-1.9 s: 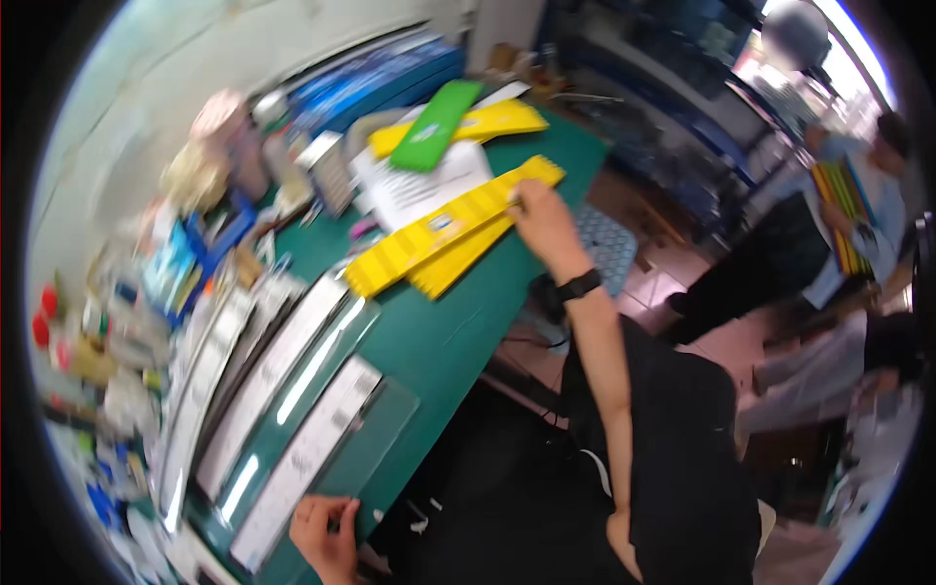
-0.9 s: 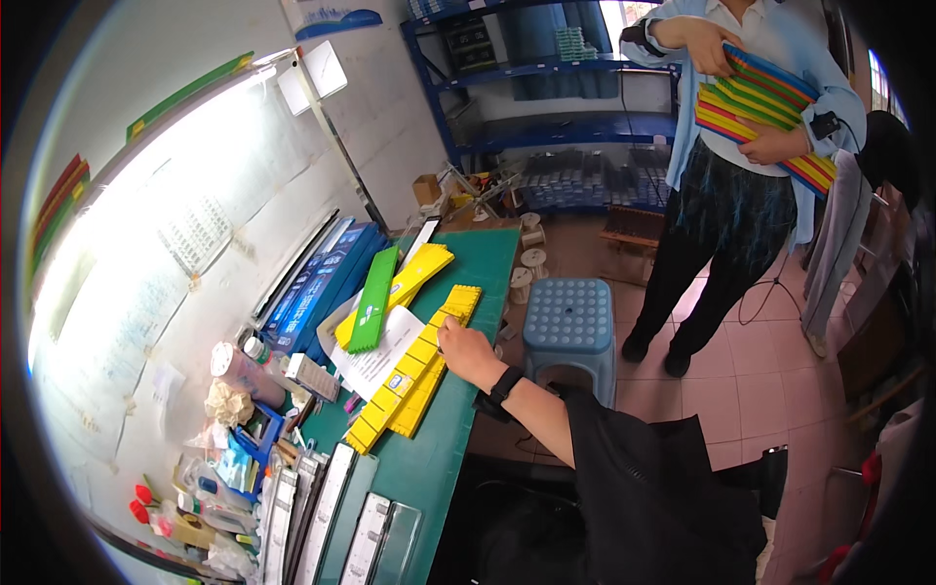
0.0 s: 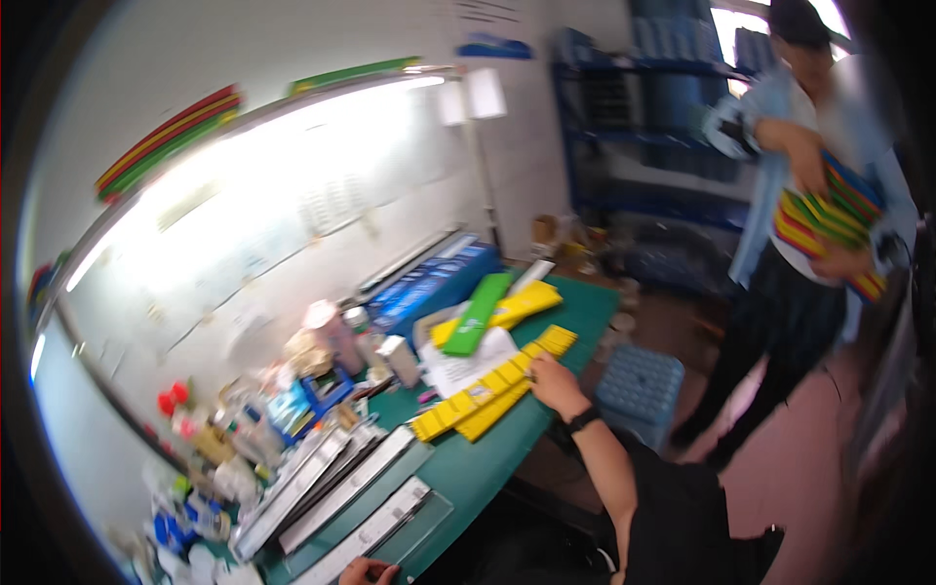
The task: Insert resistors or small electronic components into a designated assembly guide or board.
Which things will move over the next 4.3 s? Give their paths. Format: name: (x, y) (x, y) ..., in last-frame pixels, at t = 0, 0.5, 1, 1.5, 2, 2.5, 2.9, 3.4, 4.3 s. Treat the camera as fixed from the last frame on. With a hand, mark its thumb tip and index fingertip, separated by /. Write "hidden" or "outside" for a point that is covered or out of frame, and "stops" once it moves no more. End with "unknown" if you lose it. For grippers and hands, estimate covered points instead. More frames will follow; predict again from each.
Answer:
left hand: (391, 567)/(382, 565) (381, 559)/(365, 552) (338, 546)/(319, 540) (362, 554)/(344, 547) (354, 553)/(343, 551) (341, 544)/(323, 537) (325, 543)/(311, 536) (327, 547)/(314, 540) outside
right hand: (531, 382)/(531, 373) (529, 391)/(523, 372) (486, 425)/(476, 382) (394, 376)/(381, 285) (370, 188)/(453, 93) (757, 238)/(756, 222) (787, 315)/(786, 302) (804, 350)/(801, 328) unknown

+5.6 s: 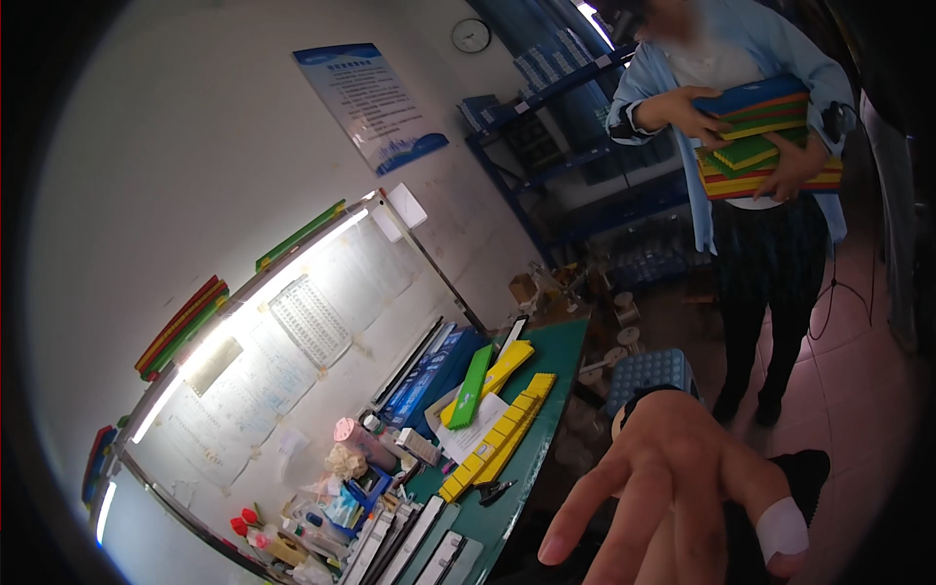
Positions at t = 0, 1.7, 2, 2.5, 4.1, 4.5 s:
right hand: (703, 574)/(793, 559) (501, 512)/(507, 507) (492, 516)/(499, 513) (490, 518)/(495, 516) (869, 193)/(869, 194) (871, 183)/(879, 166)

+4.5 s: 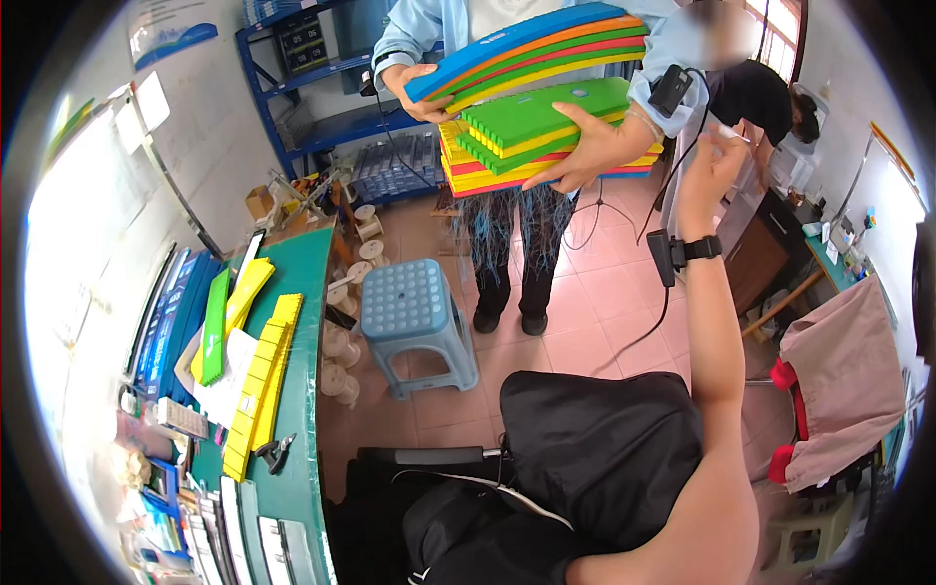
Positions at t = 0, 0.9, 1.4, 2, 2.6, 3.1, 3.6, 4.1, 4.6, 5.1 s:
stack of colored foam boards with blue top: (526, 54) (499, 55) (495, 69) (455, 111) (437, 87) (402, 104) (393, 138) (346, 212) (339, 227) (327, 235)
right hand: (700, 132)/(715, 122) (601, 46)/(581, 10) (554, 51)/(548, 35) (490, 97)/(485, 86) (498, 79)/(477, 55) (508, 75)/(478, 44) (536, 96)/(507, 45) (536, 136)/(523, 69) (509, 144)/(499, 83) (490, 154)/(483, 90)

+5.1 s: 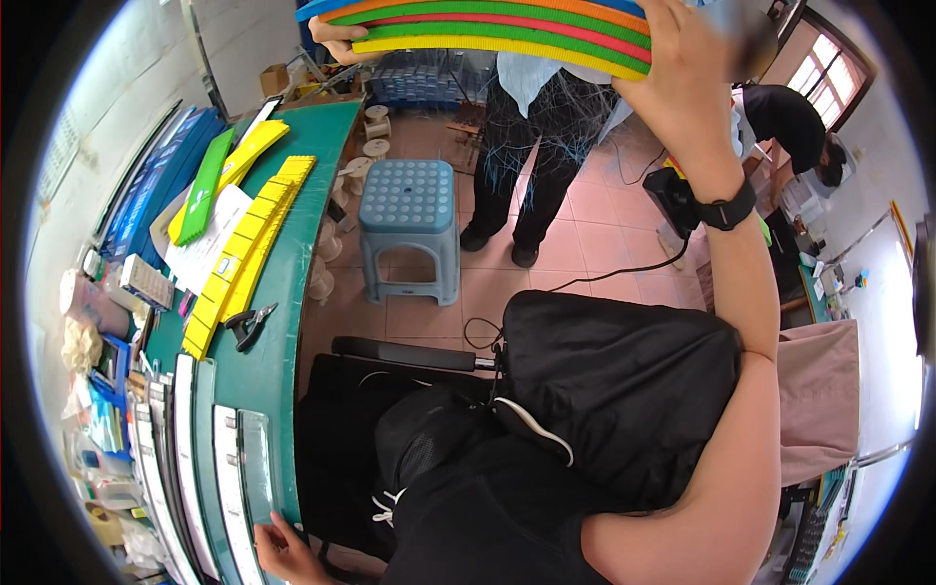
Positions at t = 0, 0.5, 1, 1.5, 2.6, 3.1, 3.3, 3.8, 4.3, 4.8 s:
stack of colored foam boards with blue top: (490, 25) (476, 29) (459, 32) (431, 111) (445, 187) (459, 184) (461, 190) (457, 196) stops
right hand: (617, 50)/outside (603, 50)/outside (605, 47)/outside (592, 61)/(618, 23) (574, 83)/(625, 69) (591, 76)/(629, 62) (588, 79)/(632, 65) (579, 87)/(630, 71) (575, 95)/(631, 76) (575, 93)/(628, 76)

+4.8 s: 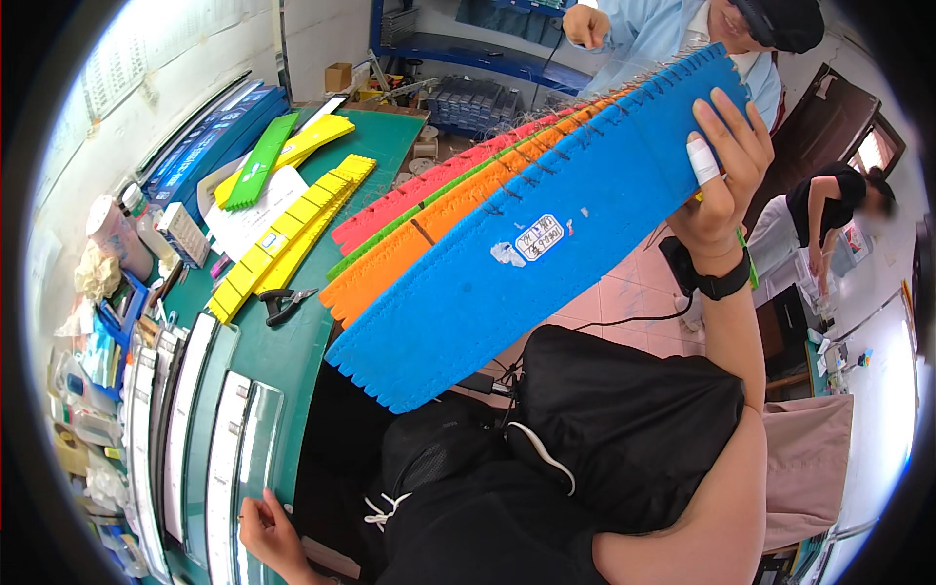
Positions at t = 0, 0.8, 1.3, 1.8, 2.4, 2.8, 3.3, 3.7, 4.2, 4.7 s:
stack of colored foam boards with blue top: (529, 227) (484, 147) (479, 154) (535, 133) (529, 156) (534, 158) (524, 162) stops
right hand: (640, 156)/(688, 151) (708, 79)/(759, 64) (699, 80)/(752, 66) (634, 121)/(643, 114) (600, 135)/(617, 140) (605, 137)/(619, 136) (613, 137)/(631, 137) stops

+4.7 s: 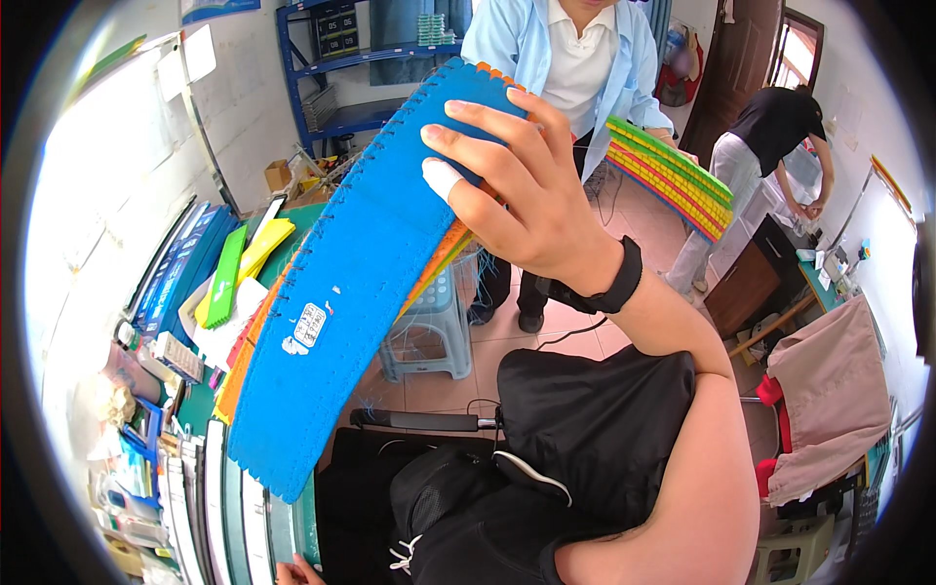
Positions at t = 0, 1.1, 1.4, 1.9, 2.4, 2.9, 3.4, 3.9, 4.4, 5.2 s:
stack of colored foam boards with blue top: (363, 249) (363, 255) (383, 303) (375, 319) (372, 309) (372, 302) (370, 299) (368, 303) (370, 309) (373, 339)
right hand: (448, 188)/(445, 184) (448, 191)/(444, 189) (483, 191)/(478, 188) (457, 203)/(464, 193) (446, 211)/(442, 208) (447, 211)/(445, 213) (445, 209)/(440, 207) (444, 213)/(436, 210) (442, 221)/(440, 219) (434, 241)/(431, 246)

